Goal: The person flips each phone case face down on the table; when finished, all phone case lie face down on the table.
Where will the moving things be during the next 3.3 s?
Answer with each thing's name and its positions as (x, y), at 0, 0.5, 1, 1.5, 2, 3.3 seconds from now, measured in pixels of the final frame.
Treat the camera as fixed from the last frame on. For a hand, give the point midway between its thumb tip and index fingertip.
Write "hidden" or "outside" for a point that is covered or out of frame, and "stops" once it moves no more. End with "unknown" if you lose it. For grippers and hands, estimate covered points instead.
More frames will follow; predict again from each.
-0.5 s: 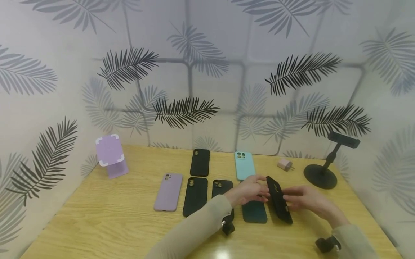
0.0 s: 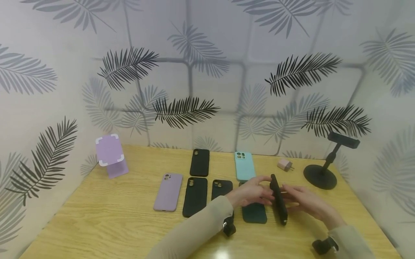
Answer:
left hand: (269, 182) (270, 185) (270, 187) (270, 188) (271, 188) (260, 182)
right hand: (275, 183) (275, 183) (275, 182) (281, 182) (285, 187) (284, 189)

